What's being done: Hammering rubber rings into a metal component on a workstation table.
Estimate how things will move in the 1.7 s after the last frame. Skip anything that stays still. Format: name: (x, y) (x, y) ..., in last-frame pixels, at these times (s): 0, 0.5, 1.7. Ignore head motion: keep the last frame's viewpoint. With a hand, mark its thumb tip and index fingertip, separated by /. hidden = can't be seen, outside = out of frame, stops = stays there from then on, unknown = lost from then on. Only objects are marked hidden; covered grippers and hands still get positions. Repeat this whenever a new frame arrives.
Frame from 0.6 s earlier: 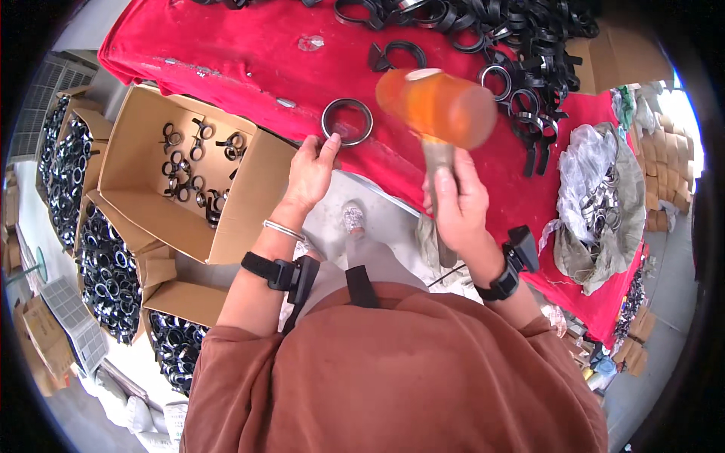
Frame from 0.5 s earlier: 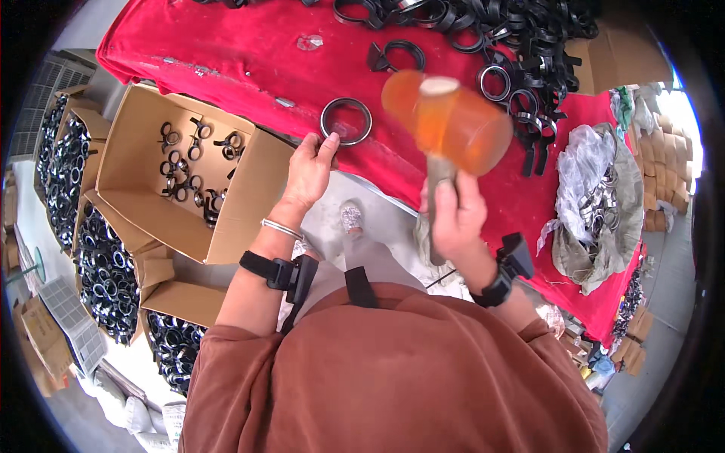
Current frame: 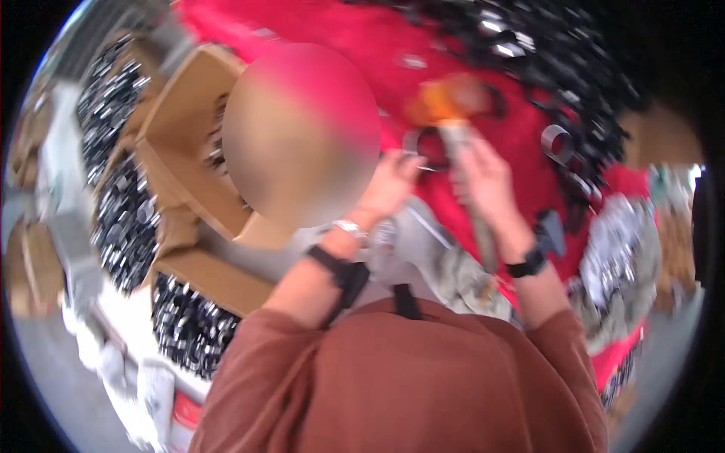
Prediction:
orange-headed mallet: (457, 134) (528, 135) (480, 122)
metal clamp ring with black rubber lining: (426, 149) (442, 148) (428, 151)
left hand: (418, 167)/(418, 164) (432, 159)/(421, 164) (415, 159)/(404, 171)
right hand: (462, 151)/(455, 138) (534, 145)/(537, 129) (485, 151)/(491, 115)

